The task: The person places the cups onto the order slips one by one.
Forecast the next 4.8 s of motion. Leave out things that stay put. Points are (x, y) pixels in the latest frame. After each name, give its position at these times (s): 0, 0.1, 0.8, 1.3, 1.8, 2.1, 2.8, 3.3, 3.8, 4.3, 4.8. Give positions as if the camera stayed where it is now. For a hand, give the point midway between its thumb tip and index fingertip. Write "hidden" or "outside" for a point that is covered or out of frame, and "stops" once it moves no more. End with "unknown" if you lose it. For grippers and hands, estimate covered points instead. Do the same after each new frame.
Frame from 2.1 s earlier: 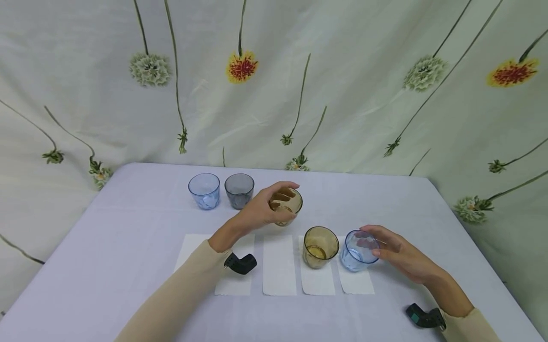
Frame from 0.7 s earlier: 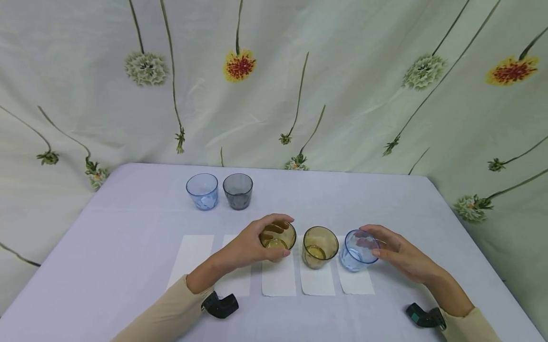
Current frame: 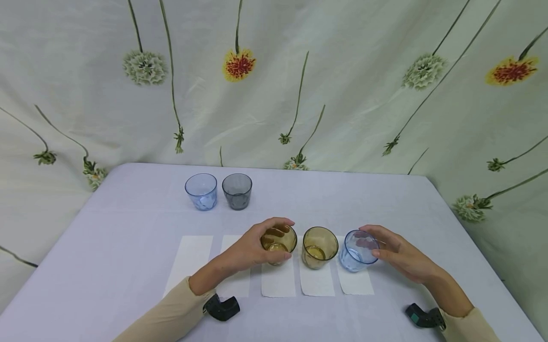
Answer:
left hand: (281, 239) (281, 239) (283, 241) (283, 243) (283, 242) (281, 239) (262, 211) (246, 197) (236, 181) (240, 177) (244, 181)

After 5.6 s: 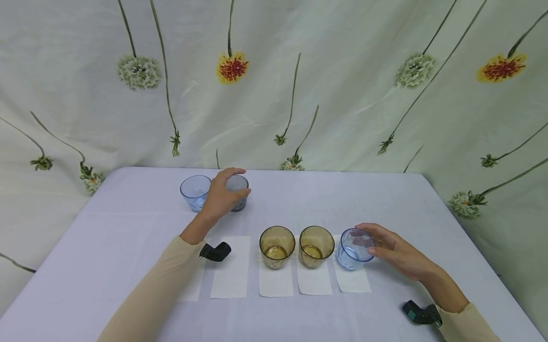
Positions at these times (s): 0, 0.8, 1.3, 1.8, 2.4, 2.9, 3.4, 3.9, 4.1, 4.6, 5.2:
gray glass cup: (235, 193) (235, 193) (235, 194) (236, 194) (239, 198) (238, 203) (235, 217) (233, 232) (233, 237) (234, 242) (232, 246)
left hand: (236, 181) (238, 184) (238, 185) (238, 186) (241, 191) (241, 196) (239, 210) (238, 227) (238, 232) (239, 239) (239, 245)

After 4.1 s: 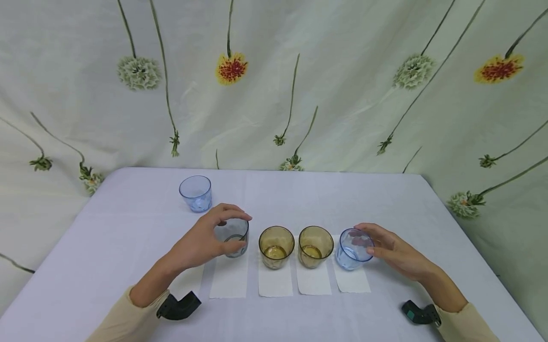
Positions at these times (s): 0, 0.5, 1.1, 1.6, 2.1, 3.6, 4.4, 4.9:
left hand: (238, 232) (239, 239) (238, 245) (237, 246) (238, 248) (226, 227) (180, 181) (181, 180)

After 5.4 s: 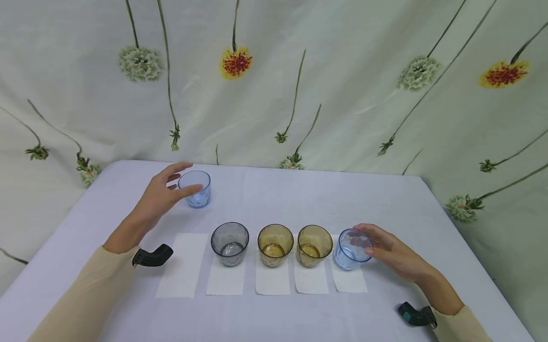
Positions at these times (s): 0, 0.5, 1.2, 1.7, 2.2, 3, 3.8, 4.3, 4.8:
blue glass cup: (195, 189) (195, 189) (195, 189) (195, 189) (195, 190) (194, 190) (186, 194) (185, 203) (182, 223)
left hand: (187, 175) (189, 175) (191, 176) (193, 176) (194, 176) (193, 177) (188, 184) (188, 198) (185, 219)

